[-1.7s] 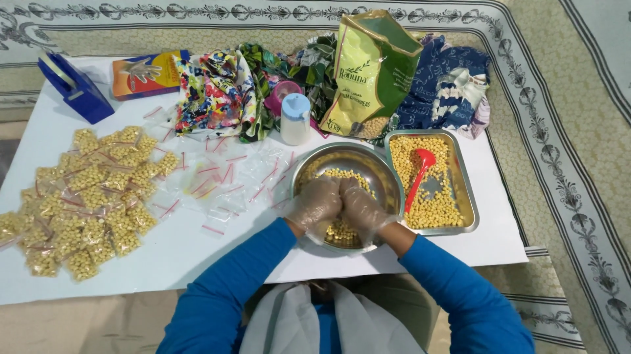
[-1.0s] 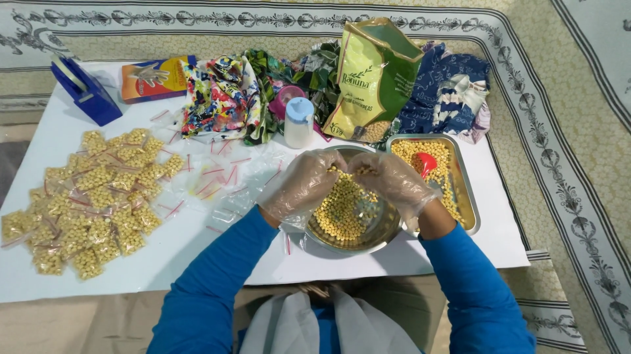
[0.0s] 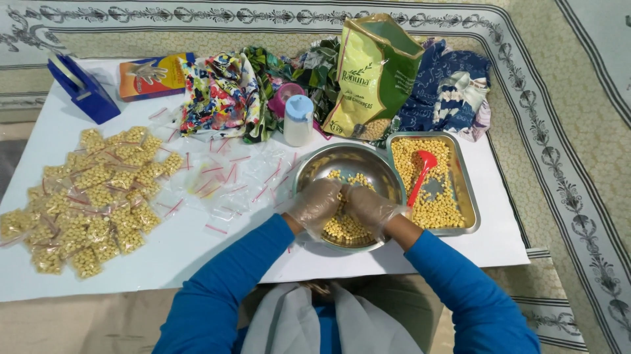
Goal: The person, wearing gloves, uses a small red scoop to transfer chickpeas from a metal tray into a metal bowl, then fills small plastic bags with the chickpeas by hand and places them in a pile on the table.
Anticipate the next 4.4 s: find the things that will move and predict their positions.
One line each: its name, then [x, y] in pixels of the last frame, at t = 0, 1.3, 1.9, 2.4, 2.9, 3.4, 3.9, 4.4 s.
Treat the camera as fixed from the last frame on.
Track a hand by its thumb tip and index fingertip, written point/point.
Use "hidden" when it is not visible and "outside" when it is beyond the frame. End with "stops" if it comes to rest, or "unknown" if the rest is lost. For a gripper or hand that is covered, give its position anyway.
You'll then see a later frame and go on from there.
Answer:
left hand: [327, 205]/[328, 193] [353, 196]/[365, 207] [331, 177]/[327, 173] [340, 226]/[335, 186] [343, 218]/[338, 198] [336, 183]/[357, 180] [321, 214]/[332, 196] [351, 200]/[358, 204]
right hand: [343, 203]/[340, 196] [333, 191]/[328, 195] [343, 190]/[341, 178] [349, 240]/[344, 178] [345, 219]/[347, 202] [341, 197]/[343, 190] [365, 230]/[363, 187] [340, 213]/[333, 196]

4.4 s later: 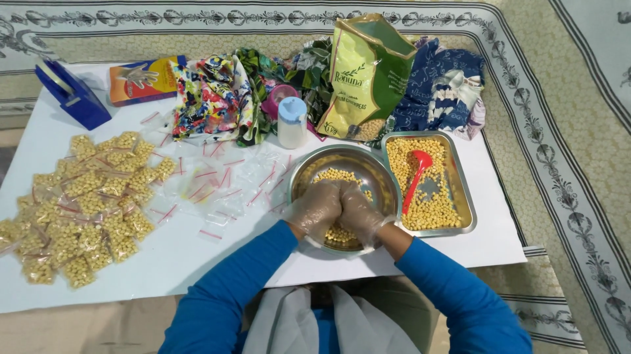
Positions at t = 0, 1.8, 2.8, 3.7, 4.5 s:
pile of empty clear zip bags: [223, 186] [223, 186] [209, 201] [210, 184] [202, 188]
left hand: [343, 198]/[351, 202] [332, 198]/[330, 194] [270, 223]/[260, 213] [221, 215]/[215, 201] [212, 203]/[204, 198]
right hand: [333, 211]/[326, 195] [347, 196]/[347, 197] [244, 204]/[238, 190] [256, 186]/[252, 165] [221, 186]/[225, 180]

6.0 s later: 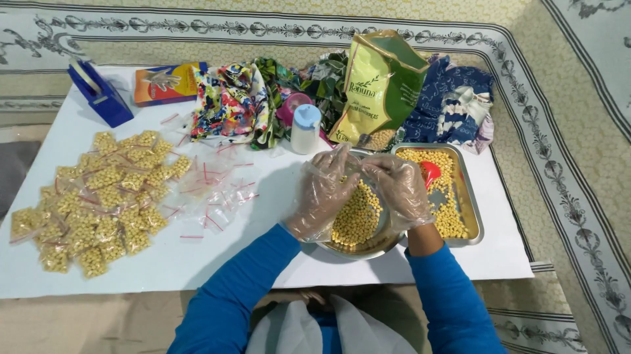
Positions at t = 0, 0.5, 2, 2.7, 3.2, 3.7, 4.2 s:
left hand: [356, 172]/[347, 148] [362, 174]/[352, 153] [354, 175]/[357, 161] [363, 167]/[356, 150] [366, 174]/[361, 150] [367, 180]/[366, 154] [378, 181]/[373, 159]
right hand: [361, 168]/[358, 163] [354, 169]/[354, 167] [346, 168]/[350, 170] [362, 165]/[365, 156] [347, 225]/[350, 206] [376, 200]/[367, 201] [371, 170]/[358, 168]

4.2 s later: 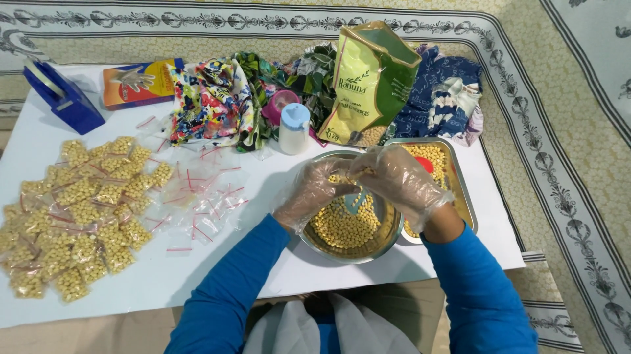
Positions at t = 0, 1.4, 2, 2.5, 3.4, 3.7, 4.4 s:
left hand: [370, 186]/[363, 161] [355, 193]/[359, 163] [359, 196]/[359, 168] [361, 193]/[356, 170] [353, 187]/[351, 154] [354, 196]/[358, 161] [356, 200]/[359, 166]
right hand: [362, 175]/[349, 172] [340, 225]/[338, 220] [357, 174]/[347, 173] [350, 174]/[346, 169] [348, 225]/[349, 218] [370, 203]/[365, 197] [355, 183]/[348, 175]

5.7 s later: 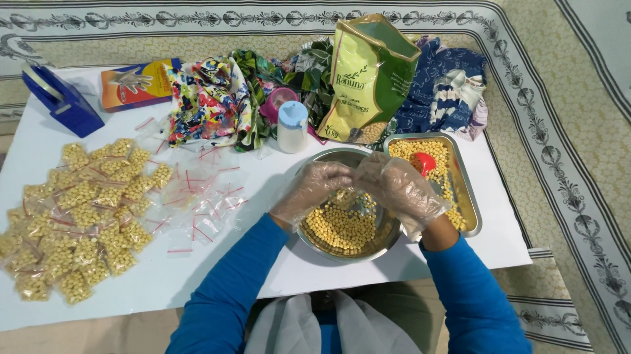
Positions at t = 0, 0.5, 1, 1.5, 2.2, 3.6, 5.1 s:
small clear zip bag: [347, 187] [344, 188] [340, 187] [309, 192] [194, 231] [83, 202] hidden
left hand: [356, 185]/[354, 176] [354, 170]/[355, 170] [346, 164]/[346, 167] [330, 197]/[321, 182] [187, 218]/[188, 218] [78, 208]/[59, 195] [134, 181]/[119, 147]
right hand: [355, 177]/[356, 170] [349, 188]/[346, 185] [350, 182]/[348, 178] [317, 186]/[317, 179] [193, 219]/[195, 211] [86, 185]/[89, 177] [156, 155]/[156, 156]

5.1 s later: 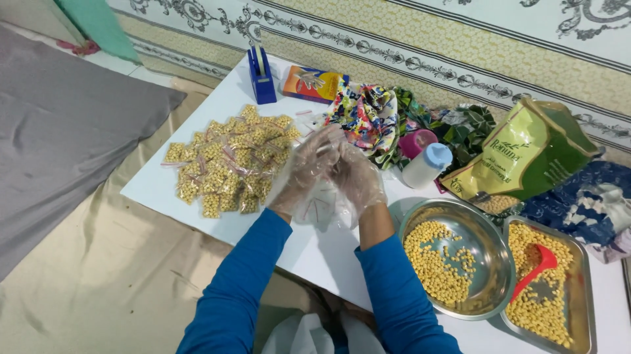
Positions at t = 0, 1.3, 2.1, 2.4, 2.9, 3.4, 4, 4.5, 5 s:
small clear zip bag: [333, 157] [485, 240] [479, 240] [481, 236] [486, 229] [483, 237] [484, 242] [493, 242] [487, 240]
left hand: [336, 157]/[333, 128] [503, 255]/[509, 225] [489, 245]/[497, 233] [486, 225]/[486, 222] [493, 227]/[492, 203] [480, 232]/[489, 211] [467, 235]/[490, 226] [500, 251]/[508, 210] [492, 231]/[492, 224]
right hand: [339, 145]/[339, 145] [493, 241]/[486, 236] [481, 242]/[470, 239] [484, 234]/[481, 228] [494, 229]/[492, 230] [489, 229]/[490, 232] [487, 234]/[483, 238] [496, 239]/[493, 237] [489, 237]/[493, 227]

